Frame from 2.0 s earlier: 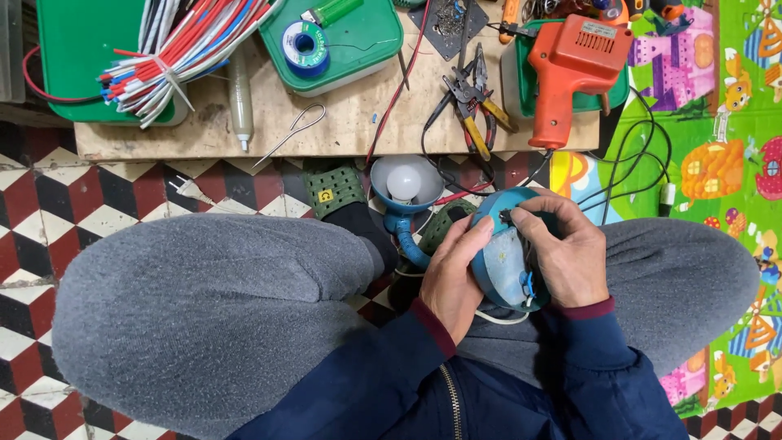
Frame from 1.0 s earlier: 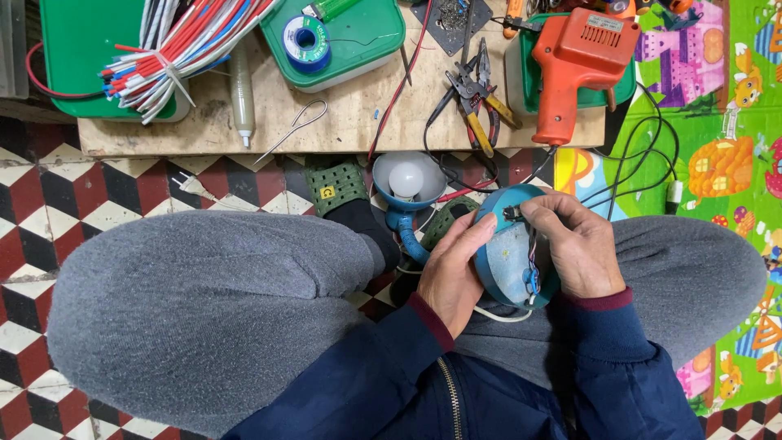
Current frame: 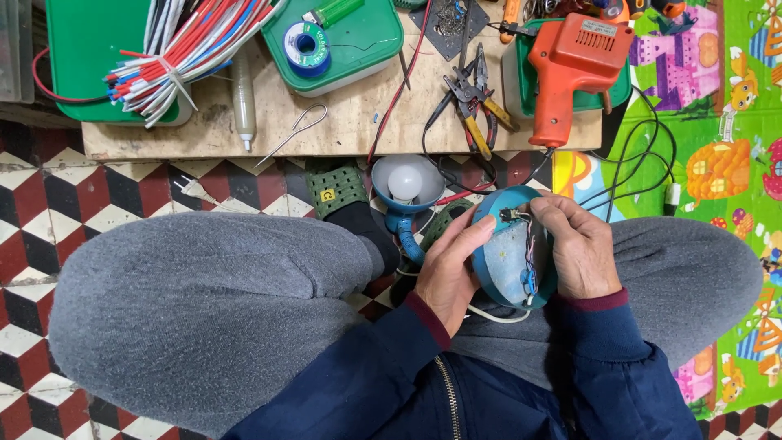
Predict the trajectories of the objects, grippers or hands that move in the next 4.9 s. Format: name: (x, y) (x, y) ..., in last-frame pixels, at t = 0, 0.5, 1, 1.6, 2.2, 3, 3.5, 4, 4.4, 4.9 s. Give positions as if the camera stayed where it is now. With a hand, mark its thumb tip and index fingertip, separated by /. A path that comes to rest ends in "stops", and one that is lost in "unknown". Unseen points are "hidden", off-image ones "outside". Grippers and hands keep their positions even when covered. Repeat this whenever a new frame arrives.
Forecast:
right hand: (540, 206)/(531, 216) (540, 204)/(528, 213) (524, 212)/(525, 215) stops

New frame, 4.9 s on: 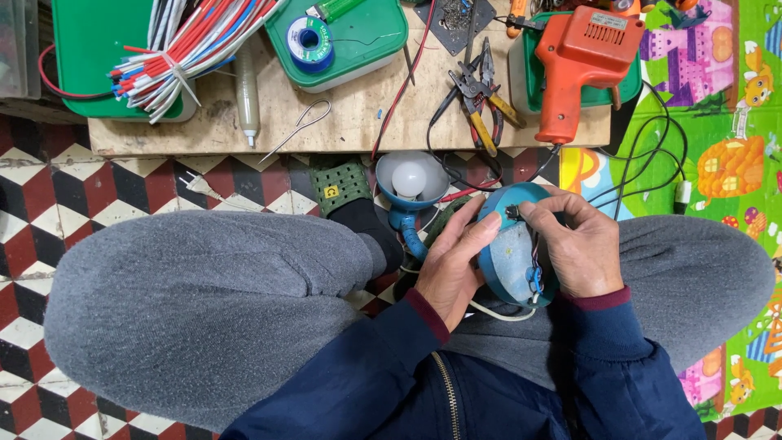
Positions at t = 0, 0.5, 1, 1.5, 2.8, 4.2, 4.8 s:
blue gooseneck desk lamp: (507, 247) (505, 244) (503, 244) (502, 244) (352, 224) (332, 133) (319, 146)
left hand: (497, 218)/(481, 195) (495, 215)/(482, 191) (494, 216)/(482, 190) (492, 214)/(482, 189) (390, 251)/(325, 182) (366, 137)/(297, 117) (336, 148)/(287, 122)
right hand: (528, 208)/(537, 211) (526, 211)/(532, 212) (523, 213)/(527, 214) (525, 210)/(528, 212) (361, 164)/(341, 174) (384, 144)/(379, 127) (370, 169)/(359, 151)

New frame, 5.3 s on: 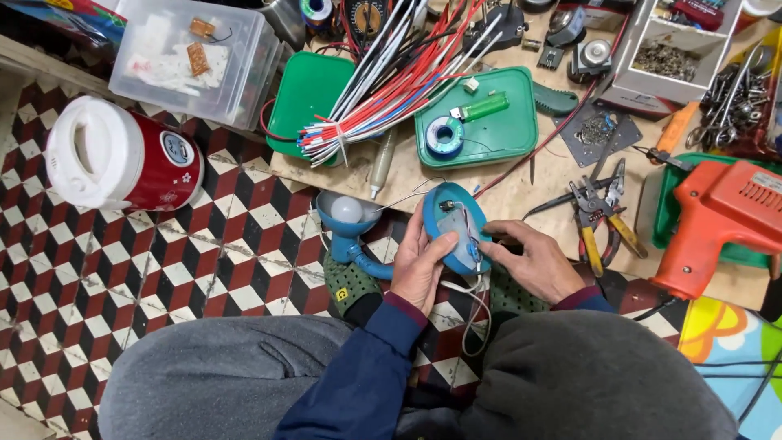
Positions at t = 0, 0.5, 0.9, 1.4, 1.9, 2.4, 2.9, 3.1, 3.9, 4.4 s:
right hand: (483, 246)/(485, 229) (470, 213)/(466, 198) (467, 199)/(461, 193) (450, 210)/(455, 212) (452, 208)/(453, 210) (457, 211)/(454, 209) stops

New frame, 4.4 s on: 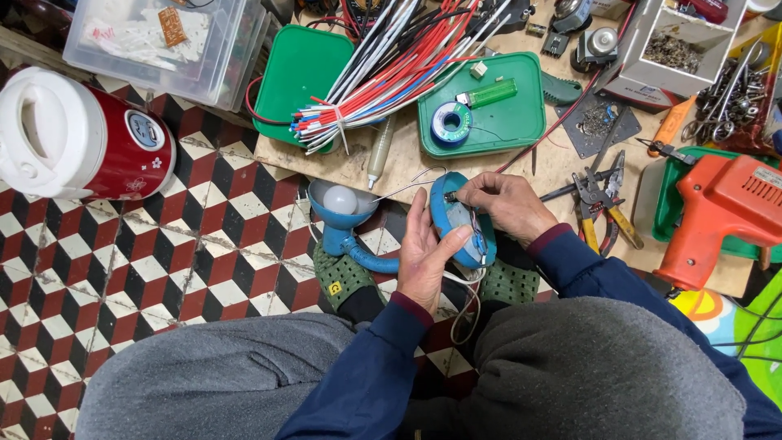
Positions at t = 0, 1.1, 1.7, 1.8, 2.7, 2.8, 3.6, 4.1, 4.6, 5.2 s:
blue gooseneck desk lamp: (457, 220) (459, 219) (459, 219) (459, 220) (458, 219) (459, 219) (461, 221) (461, 224) (480, 226) (470, 237)
left hand: (472, 233)/(421, 190) (471, 232)/(418, 198) (472, 232)/(419, 194) (472, 232)/(420, 193) (469, 231)/(420, 190) (471, 232)/(420, 190) (472, 235)/(423, 191) (473, 239)/(426, 197) (484, 238)/(449, 193) (469, 253)/(438, 204)
right hand: (464, 200)/(463, 198) (462, 196)/(462, 195) (461, 196)/(461, 195) (462, 196)/(462, 195) (461, 196)/(460, 194) (462, 198)/(461, 195) (453, 196)/(466, 204) (461, 198)/(463, 202) outside outside/(775, 249)

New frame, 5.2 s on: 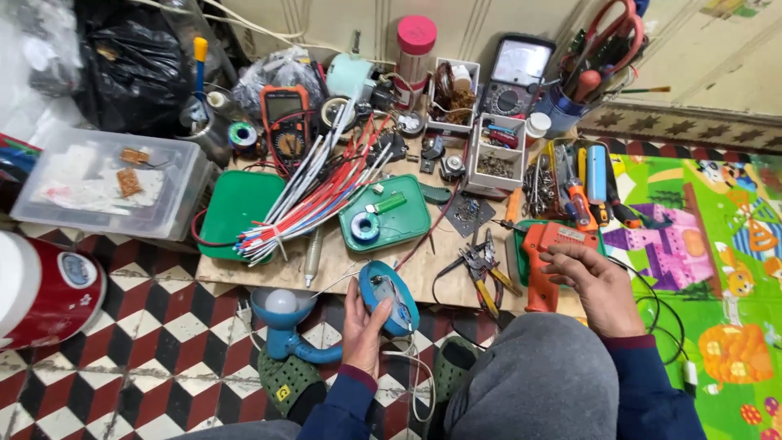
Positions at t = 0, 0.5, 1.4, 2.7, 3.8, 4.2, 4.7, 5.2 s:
orange soldering gun: (555, 249) (555, 249) (530, 266) (508, 263) (515, 265) stops
left hand: (386, 307)/(355, 280) (390, 301)/(359, 275) (388, 300)/(360, 274) (393, 290)/(356, 269) stops
right hand: (562, 262)/(552, 251) (576, 274)/(575, 272) (500, 268)/(501, 266) (464, 284)/(484, 264) (499, 311)/(517, 289) stops

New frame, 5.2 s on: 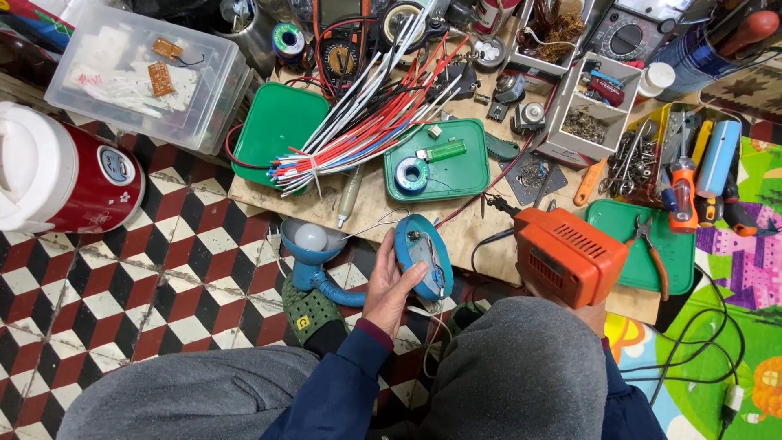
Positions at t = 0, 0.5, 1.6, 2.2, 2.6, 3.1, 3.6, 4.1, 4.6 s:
orange soldering gun: (568, 255) (569, 255) (568, 255) (571, 256) (572, 255) (571, 254) (567, 252) (631, 229) (681, 171)
right hand: (537, 313)/(570, 293) (538, 313)/(571, 292) (541, 308)/(578, 287) (543, 308)/(582, 285) (546, 305)/(586, 282) (546, 302)/(587, 278) (533, 267)/(588, 235) (579, 240)/(589, 238) (624, 183)/(627, 186)

